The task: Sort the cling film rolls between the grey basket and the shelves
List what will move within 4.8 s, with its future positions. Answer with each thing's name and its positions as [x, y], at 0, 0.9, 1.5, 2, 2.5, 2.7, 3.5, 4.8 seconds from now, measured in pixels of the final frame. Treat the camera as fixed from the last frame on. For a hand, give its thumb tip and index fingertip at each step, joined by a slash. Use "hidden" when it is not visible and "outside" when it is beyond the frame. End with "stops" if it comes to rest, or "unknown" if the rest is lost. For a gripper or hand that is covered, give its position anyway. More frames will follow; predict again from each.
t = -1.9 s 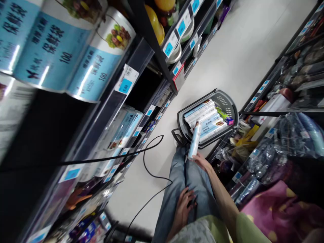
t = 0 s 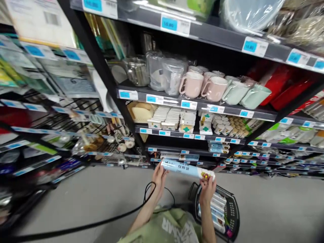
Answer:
blue and white cling film roll: [187, 169] [166, 180] [158, 182] [155, 178] [151, 176] [151, 176] [154, 175] [153, 181]
left hand: [162, 165]/[163, 162] [135, 176]/[139, 169] [128, 173]/[132, 174] [124, 173]/[126, 167] [120, 174]/[120, 165] [120, 175]/[121, 166] [128, 170]/[127, 165] [156, 180]/[154, 182]
right hand: [211, 177]/[211, 174] [195, 187]/[199, 181] [189, 182]/[190, 184] [183, 184]/[189, 176] [178, 187]/[186, 175] stops

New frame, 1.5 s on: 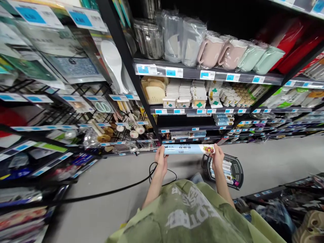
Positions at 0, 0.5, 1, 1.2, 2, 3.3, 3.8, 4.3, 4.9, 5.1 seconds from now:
blue and white cling film roll: [189, 149] [185, 146] [182, 145] [182, 145] [182, 145] [178, 154] [181, 154] [180, 156] [182, 156] [184, 152]
left hand: [163, 145]/[163, 147] [158, 146]/[156, 143] [156, 148]/[152, 141] [156, 148]/[153, 142] [159, 145]/[156, 142] [180, 152]/[178, 154] [182, 153]/[181, 155] [182, 155]/[180, 160] [184, 155]/[182, 156] [185, 151]/[182, 153]
right hand: [214, 144]/[213, 147] [211, 146]/[211, 142] [208, 149]/[210, 141] [207, 149]/[210, 141] [206, 149]/[208, 142] unknown

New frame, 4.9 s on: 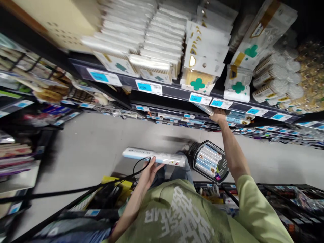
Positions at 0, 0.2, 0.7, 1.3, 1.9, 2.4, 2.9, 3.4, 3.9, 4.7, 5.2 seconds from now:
blue and white cling film roll: [154, 157] [157, 154] [147, 157] [133, 179] [138, 168] [140, 165] [131, 159] [154, 107] [153, 96] stops
blue and white cling film roll: [204, 108] [204, 119] [200, 168] [171, 103] [163, 94] [155, 87] stops
left hand: [156, 156]/[154, 157] [157, 153]/[154, 154] [151, 154]/[147, 154] [136, 174]/[134, 174] [141, 164]/[139, 166] [143, 162]/[140, 163] [138, 168]/[139, 161] [138, 163]/[141, 160] [138, 158]/[143, 157] [137, 165]/[140, 162] [139, 179]/[140, 175]
right hand: [210, 118]/[213, 111] [211, 140]/[212, 136] [202, 194]/[204, 194] [171, 115]/[178, 111] unknown

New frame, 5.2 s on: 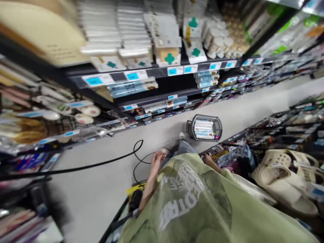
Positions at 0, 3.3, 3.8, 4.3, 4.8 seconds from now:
blue and white cling film roll: hidden [210, 139] [199, 123] [190, 124] [183, 121]
left hand: [163, 151]/[161, 152] [198, 141]/[195, 143] [199, 127]/[194, 121] [184, 122]/[179, 124] [161, 124]/[163, 121]

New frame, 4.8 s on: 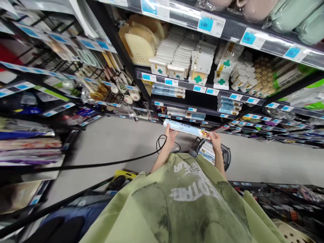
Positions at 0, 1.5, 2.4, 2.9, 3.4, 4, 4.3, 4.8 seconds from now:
blue and white cling film roll: [187, 130] [189, 126] [183, 128] [183, 129] [176, 117] [196, 121] [191, 124] [177, 115]
left hand: [168, 123]/[172, 122] [182, 123]/[182, 125] [177, 129]/[180, 121] [180, 129]/[179, 124] [174, 112]/[170, 112] [195, 126]/[191, 125] [194, 129]/[194, 122] [178, 120]/[183, 114]
right hand: [208, 133]/[208, 133] [203, 134]/[207, 130] [200, 134]/[201, 131] [201, 135]/[201, 134] [203, 132]/[203, 131] [211, 123]/[212, 125] [210, 120]/[208, 125] [198, 123]/[198, 125]

